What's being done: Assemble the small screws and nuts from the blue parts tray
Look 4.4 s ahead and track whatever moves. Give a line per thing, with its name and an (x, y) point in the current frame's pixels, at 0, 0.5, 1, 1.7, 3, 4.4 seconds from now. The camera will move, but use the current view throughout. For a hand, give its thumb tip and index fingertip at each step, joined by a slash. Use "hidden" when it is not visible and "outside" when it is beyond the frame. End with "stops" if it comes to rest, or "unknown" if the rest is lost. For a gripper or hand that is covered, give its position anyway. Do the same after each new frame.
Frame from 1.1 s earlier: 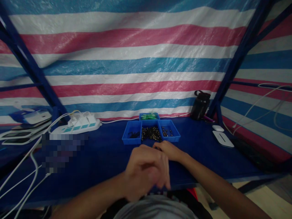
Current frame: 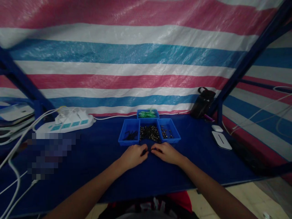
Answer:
right hand: (152, 151)/(150, 151) (152, 153)/(151, 156) (152, 153)/(152, 156) (152, 154)/(154, 157) (150, 156)/(156, 156) (152, 151)/(153, 154)

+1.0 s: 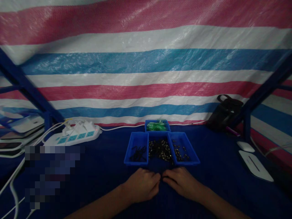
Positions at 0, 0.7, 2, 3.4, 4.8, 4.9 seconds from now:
left hand: (156, 185)/(156, 185) (156, 183)/(156, 184) (159, 185)/(164, 184) (160, 178)/(162, 173) (158, 180)/(157, 178) (158, 180)/(157, 179)

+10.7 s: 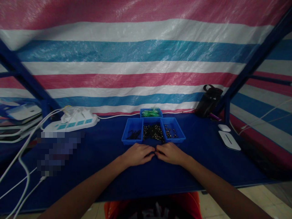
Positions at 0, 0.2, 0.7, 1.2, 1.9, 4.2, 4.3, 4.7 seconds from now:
left hand: (153, 155)/(152, 154) (153, 155)/(153, 153) (152, 153)/(154, 149) (152, 153)/(153, 153) (153, 157)/(151, 156) (148, 149)/(145, 150) (149, 152)/(146, 153) (149, 154)/(146, 155)

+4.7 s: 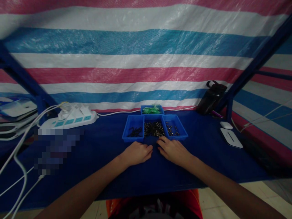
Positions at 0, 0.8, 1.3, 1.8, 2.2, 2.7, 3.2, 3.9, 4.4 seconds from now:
right hand: (160, 149)/(157, 145) (161, 147)/(158, 143) (162, 147)/(159, 143) (166, 146)/(162, 143) (164, 145)/(161, 141) (164, 144)/(165, 145) (161, 148)/(161, 149) (158, 156)/(156, 158) (162, 146)/(165, 145)

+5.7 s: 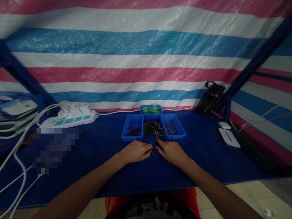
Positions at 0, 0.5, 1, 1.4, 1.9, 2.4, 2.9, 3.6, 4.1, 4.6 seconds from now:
left hand: (151, 152)/(149, 152) (150, 150)/(149, 150) (151, 150)/(149, 150) (151, 152)/(149, 151) (151, 151)/(149, 151) (153, 151)/(153, 150) (152, 150)/(152, 151) (153, 151)/(152, 152) (153, 151)/(152, 150) (154, 151)/(156, 148)
right hand: (157, 147)/(157, 141) (155, 152)/(155, 150) (157, 150)/(155, 149) (157, 152)/(158, 151) (157, 150)/(156, 149) (157, 150)/(157, 151) (156, 151)/(157, 152) (157, 152)/(158, 154) (158, 151)/(158, 153) (156, 149)/(158, 152)

